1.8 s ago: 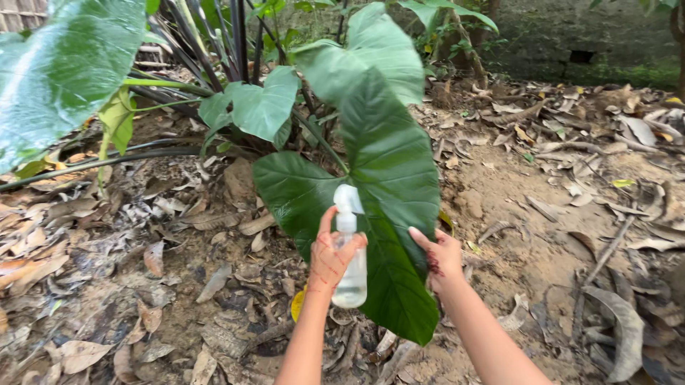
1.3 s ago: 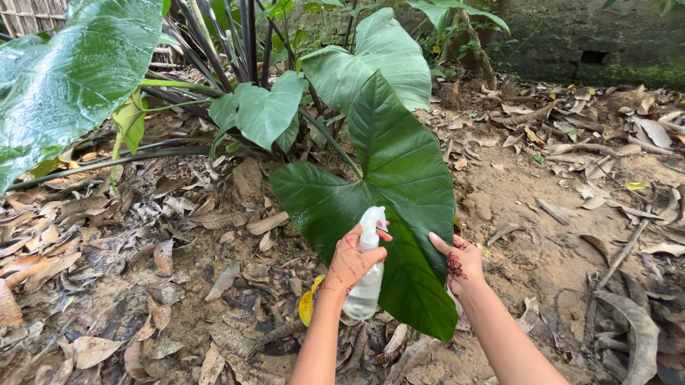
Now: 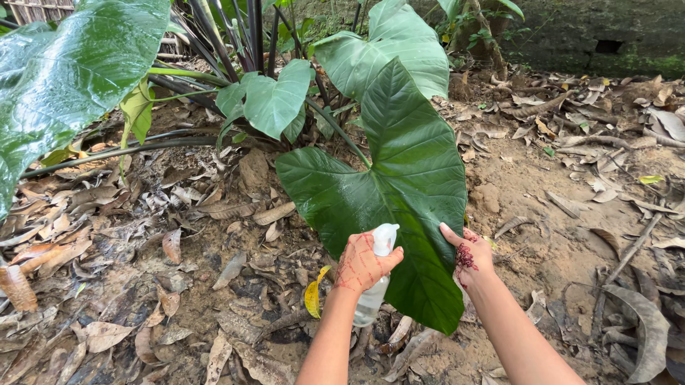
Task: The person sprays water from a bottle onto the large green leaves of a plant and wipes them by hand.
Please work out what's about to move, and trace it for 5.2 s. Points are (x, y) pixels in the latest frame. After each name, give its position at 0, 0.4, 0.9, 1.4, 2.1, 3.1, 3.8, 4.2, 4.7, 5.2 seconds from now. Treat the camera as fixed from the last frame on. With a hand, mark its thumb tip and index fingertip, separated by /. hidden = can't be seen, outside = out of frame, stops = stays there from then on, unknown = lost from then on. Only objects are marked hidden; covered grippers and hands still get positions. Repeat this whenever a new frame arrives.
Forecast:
clear spray bottle: (374, 280) (377, 284) (379, 277) (386, 268) (380, 260) (379, 270) (374, 274) (376, 270) (375, 266) (377, 257)
large dark green taro leaf: (390, 197) (391, 194) (383, 178) (388, 168) (384, 180) (389, 172) (387, 170) (388, 169) (388, 172) (388, 182)
left hand: (402, 249)/(389, 241) (406, 260)/(394, 260) (407, 247)/(396, 245) (411, 236)/(400, 224) (399, 220)/(385, 221) (401, 234)/(392, 220) (394, 236)/(385, 228) (390, 235)/(384, 224) (386, 229)/(381, 218) (381, 216)/(373, 208)
right hand: (444, 228)/(445, 225) (445, 221)/(449, 221) (445, 193)/(446, 194) (444, 235)/(447, 228) (442, 250)/(447, 243) (449, 240)/(451, 235) (452, 237)/(452, 235) (453, 236)/(454, 233) (453, 239)/(454, 236) (449, 247)/(451, 243)

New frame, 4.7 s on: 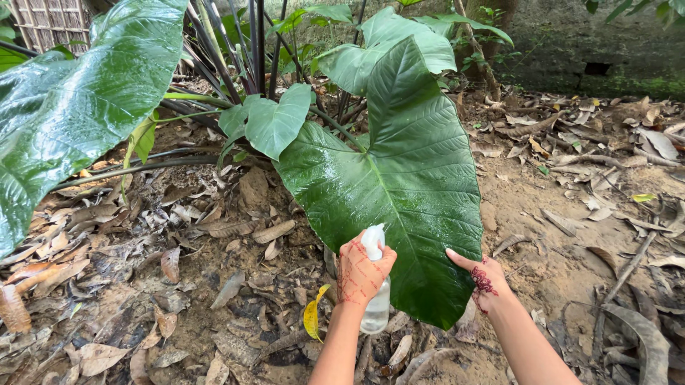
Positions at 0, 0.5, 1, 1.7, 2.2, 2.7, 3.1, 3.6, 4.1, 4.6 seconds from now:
clear spray bottle: (375, 282) (376, 273) (376, 273) (379, 273) (357, 284) (378, 281) (385, 220) (383, 185) (376, 189) (406, 183)
large dark green taro leaf: (386, 188) (387, 197) (386, 200) (396, 185) (379, 193) (384, 195) (392, 195) (403, 173) (419, 144) (419, 144)
left hand: (385, 245)/(380, 235) (380, 233)/(372, 225) (381, 230)/(375, 218) (383, 227)/(370, 226) (350, 238)/(339, 227) (385, 236)/(376, 223) (400, 174)/(378, 176) (406, 149)/(395, 153) (392, 151)/(374, 163) (415, 141)/(407, 145)
right hand: (451, 255)/(452, 252) (448, 263)/(450, 259) (447, 264)/(447, 262) (453, 253)/(475, 236) (447, 257)/(458, 243) (451, 263)/(460, 246) (451, 279)/(462, 262) (446, 268)/(442, 245) (387, 198)/(400, 149) (396, 187)/(419, 148)

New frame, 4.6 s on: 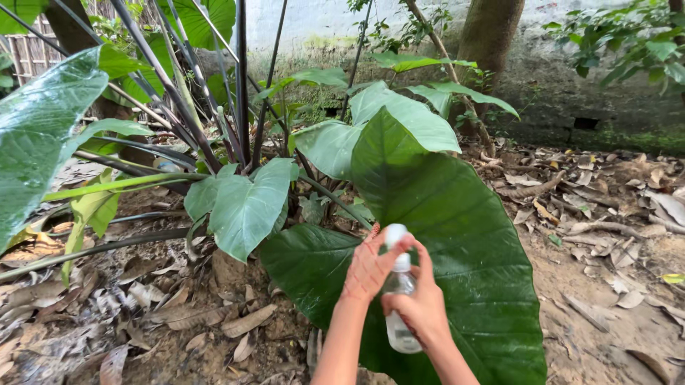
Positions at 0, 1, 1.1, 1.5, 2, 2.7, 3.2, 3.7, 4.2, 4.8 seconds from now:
clear spray bottle: (400, 292) (468, 302) (465, 302) (464, 302) (462, 299) (444, 306) (439, 303) (444, 298) (439, 311) (440, 329)
large dark green taro leaf: (417, 267) (416, 251) (412, 254) (411, 259) (415, 271) (360, 268) (355, 288) (353, 286) (354, 286) (360, 278)
left hand: (410, 241)/(401, 235) (453, 279)/(421, 243) (447, 276)/(421, 236) (442, 269)/(413, 252) (423, 264)/(395, 236) (382, 267)/(364, 235) (378, 274)/(361, 238) (376, 274)/(358, 237) (380, 270)/(358, 234) (385, 281)/(357, 224)
right hand: (387, 300)/(416, 243) (448, 273)/(446, 252) (445, 272)/(445, 254) (445, 273)/(443, 246) (443, 269)/(441, 252) (427, 286)/(423, 262) (424, 283)/(423, 256) (429, 279)/(425, 248) (421, 295)/(415, 271) (419, 310)/(408, 288)

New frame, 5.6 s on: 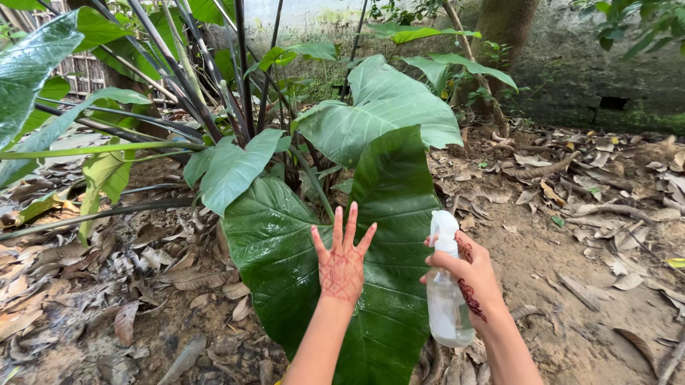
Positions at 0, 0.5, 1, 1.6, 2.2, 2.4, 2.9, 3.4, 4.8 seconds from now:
clear spray bottle: (447, 282) (460, 280) (479, 271) (479, 272) (443, 281) (439, 287) (438, 295) (434, 308) (429, 344)
large dark green taro leaf: (348, 255) (391, 241) (391, 241) (401, 220) (346, 220) (341, 217) (339, 213) (342, 227) (332, 223)
left hand: (341, 257)/(375, 219) (386, 289)/(381, 261) (412, 278)/(388, 244) (465, 261)/(438, 206) (381, 279)/(381, 222) (376, 276)/(378, 220) (380, 276)/(379, 217) (374, 290)/(368, 251) (368, 291)/(356, 252)
right hand: (431, 260)/(428, 240) (444, 259)/(440, 232) (463, 250)/(463, 221) (464, 250)/(464, 217) (431, 262)/(437, 244) (428, 271)/(432, 254) (428, 281)/(430, 257) (424, 293)/(426, 259) (413, 322)/(417, 299)

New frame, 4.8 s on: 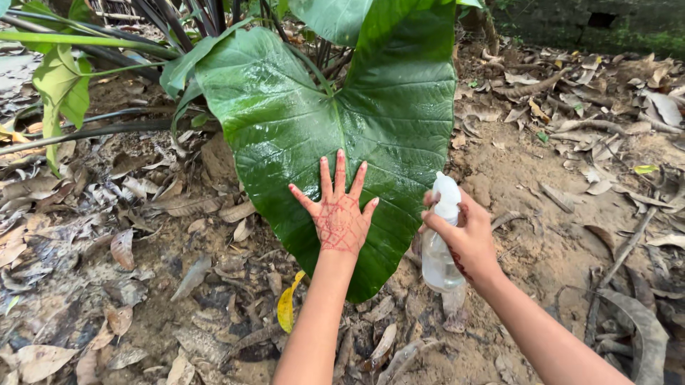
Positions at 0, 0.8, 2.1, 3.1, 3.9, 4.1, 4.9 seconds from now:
clear spray bottle: (442, 235) (457, 231) (429, 248) (430, 254) (443, 237) (443, 241) (424, 193)
large dark green taro leaf: (338, 135) (342, 132) (349, 129) (349, 123) (348, 132) (348, 131) (355, 105)
left hand: (376, 200)/(364, 163) (371, 200)/(364, 165) (377, 202)/(353, 159) (375, 199)/(351, 156) (375, 203)/(352, 159) (376, 202)/(353, 158) (379, 207)/(356, 167)
right hand: (427, 217)/(429, 198) (447, 209)/(450, 196) (409, 236)/(409, 221) (409, 241)/(414, 229) (427, 223)/(431, 212) (426, 224)/(429, 212) (408, 167)/(412, 149)

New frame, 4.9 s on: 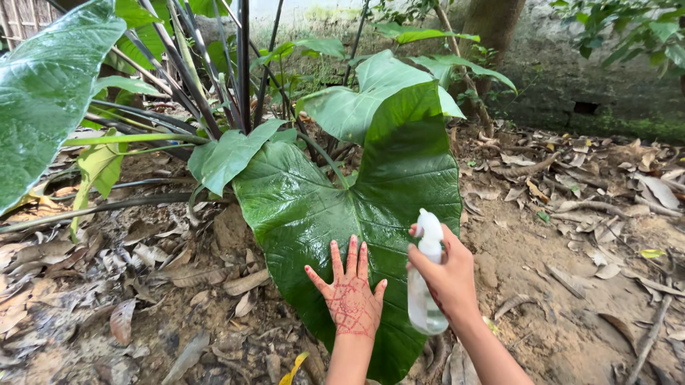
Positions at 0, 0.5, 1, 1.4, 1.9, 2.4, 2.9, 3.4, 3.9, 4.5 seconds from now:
clear spray bottle: (427, 275) (426, 284) (434, 284) (438, 279) (438, 277) (431, 282) (429, 275) (417, 275) (419, 277) (412, 280)
large dark green taro leaf: (355, 227) (370, 235) (433, 191) (433, 191) (433, 191) (425, 198) (423, 199) (417, 199) (430, 193) (443, 187)
left hand: (384, 282)/(361, 242) (371, 293)/(360, 257) (385, 301)/(373, 264) (393, 282)/(371, 249) (409, 249)/(396, 215) (393, 254)/(391, 222) (392, 255)/(390, 224) (388, 255)/(386, 223) (383, 235)/(366, 202) (327, 218)/(287, 172)
right hand: (411, 249)/(414, 231) (409, 251)/(414, 250) (415, 257)/(419, 252) (420, 251)/(422, 241) (415, 249)/(416, 234) (408, 254)/(408, 246) (409, 252)/(410, 244) (394, 247)/(398, 240) (395, 252)/(396, 244) (386, 254)/(387, 245)

